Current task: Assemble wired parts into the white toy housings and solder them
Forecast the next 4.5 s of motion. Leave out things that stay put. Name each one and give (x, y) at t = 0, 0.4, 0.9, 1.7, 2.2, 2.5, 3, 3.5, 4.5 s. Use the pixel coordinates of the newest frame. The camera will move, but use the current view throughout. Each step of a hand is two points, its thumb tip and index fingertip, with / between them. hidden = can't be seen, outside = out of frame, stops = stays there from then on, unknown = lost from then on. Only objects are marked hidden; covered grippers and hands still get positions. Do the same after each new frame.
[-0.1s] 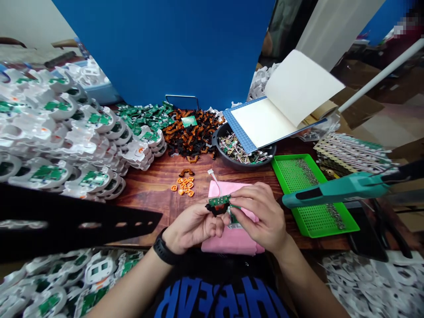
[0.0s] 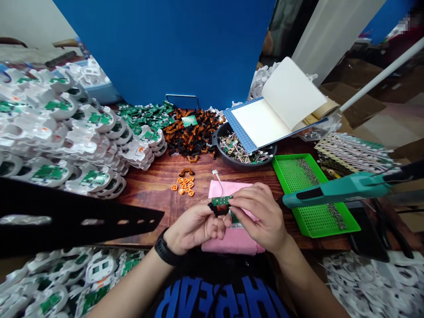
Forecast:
white toy housing with green board: (234, 220) (227, 213) (227, 203) (229, 204) (231, 197) (232, 195) (231, 197) (234, 203) (237, 202)
small wired circuit board with black-orange piece: (220, 204) (255, 187) (227, 211) (226, 214) (230, 208) (231, 206) (230, 208) (232, 215) (234, 213)
left hand: (226, 210)/(229, 213) (218, 226)/(224, 198) (230, 230)/(217, 200) (221, 208)/(221, 210) (226, 207)/(224, 206) (226, 207)/(224, 205) (224, 208)/(221, 206) (225, 215)/(224, 214) (227, 214)/(226, 213)
right hand: (234, 208)/(229, 206) (267, 197)/(263, 193) (238, 215)/(233, 215) (237, 214)/(241, 209) (235, 209)/(237, 211) (231, 213)/(236, 206) (239, 207)/(247, 191) (238, 202)/(237, 201) (243, 203)/(242, 203)

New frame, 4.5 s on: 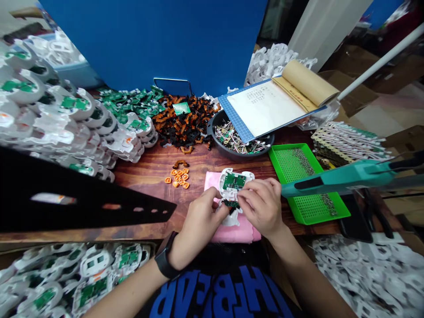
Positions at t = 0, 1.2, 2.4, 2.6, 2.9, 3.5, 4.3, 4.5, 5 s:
white toy housing with green board: (233, 193) (232, 193) (233, 196) (232, 196) (240, 188) (242, 196) stops
teal electric screwdriver: (337, 178) (337, 178) (337, 178) (337, 178) (337, 178) (332, 174) (361, 135) (355, 134) (353, 135)
left hand: (223, 206)/(222, 205) (222, 206)/(222, 205) (227, 199)/(224, 182) (226, 198)/(223, 183) (237, 204)/(225, 173) (238, 210)/(239, 184) (237, 208)/(239, 188) stops
right hand: (240, 194)/(238, 195) (237, 192)/(232, 192) (234, 198)/(238, 183) (234, 197)/(237, 184) (245, 191)/(243, 183) (297, 189)/(307, 178) (350, 128)/(361, 130) (341, 128)/(356, 130) (338, 129)/(358, 129)

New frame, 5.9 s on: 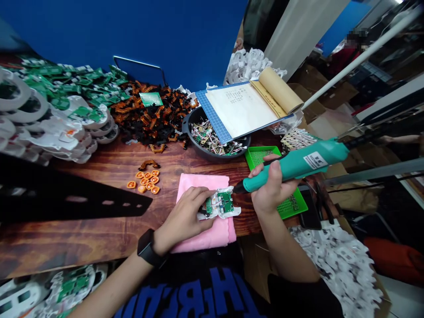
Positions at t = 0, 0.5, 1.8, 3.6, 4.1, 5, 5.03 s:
teal electric screwdriver: (293, 166) (278, 165) (315, 146) (345, 184) (320, 141) (314, 143) (314, 143)
left hand: (212, 217)/(218, 194) (212, 217)/(218, 195) (209, 214)/(217, 193) (207, 218)/(215, 196) (207, 211)/(209, 190) stops
right hand: (274, 162)/(291, 154) (256, 164)/(270, 156) (306, 141)/(321, 144) (315, 178)/(328, 172) (309, 136)/(325, 139) (305, 138)/(321, 140) (305, 138)/(321, 139)

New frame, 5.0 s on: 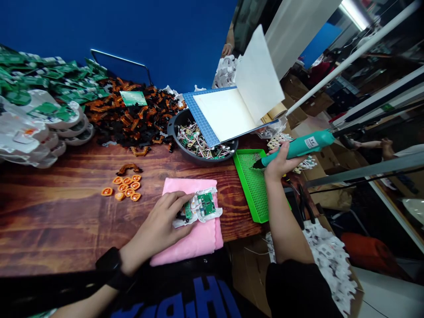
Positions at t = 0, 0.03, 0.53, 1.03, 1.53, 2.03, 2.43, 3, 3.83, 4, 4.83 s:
teal electric screwdriver: (296, 148) (296, 148) (297, 150) (296, 150) (290, 146) (279, 155) (263, 169) (237, 176) (273, 164) (280, 162) (298, 150)
right hand: (288, 144)/(302, 145) (288, 144)/(302, 145) (291, 144)/(305, 146) (287, 144)/(301, 147) (274, 140)/(276, 143) unknown

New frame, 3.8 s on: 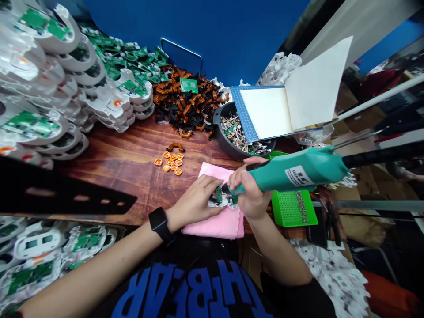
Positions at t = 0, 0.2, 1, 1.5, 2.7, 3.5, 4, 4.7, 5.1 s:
teal electric screwdriver: (336, 164) (344, 163) (347, 160) (354, 162) (308, 190) (362, 171) (350, 155) (344, 157) (337, 154)

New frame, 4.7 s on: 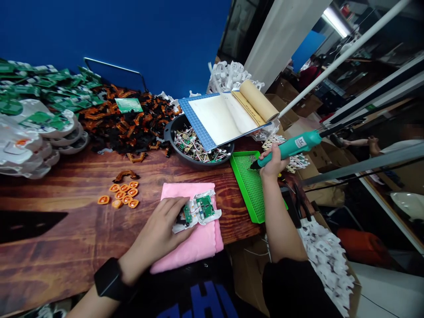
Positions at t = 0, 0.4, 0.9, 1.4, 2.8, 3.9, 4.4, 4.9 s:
teal electric screwdriver: (289, 148) (284, 147) (300, 149) (243, 169) (289, 149) (309, 156) (255, 194) (253, 207)
left hand: (193, 223)/(191, 200) (194, 225)/(192, 200) (193, 224)/(191, 204) (194, 228)/(187, 201) (192, 224)/(189, 205) (192, 224)/(189, 204) (195, 231)/(190, 208) (193, 231)/(190, 210)
right hand: (276, 143)/(275, 147) (268, 142)/(280, 145) (278, 148)/(288, 148) (207, 176)/(212, 167) (273, 144)/(276, 145) (290, 152)/(291, 151) (215, 197)/(222, 187) (207, 210)/(217, 199)

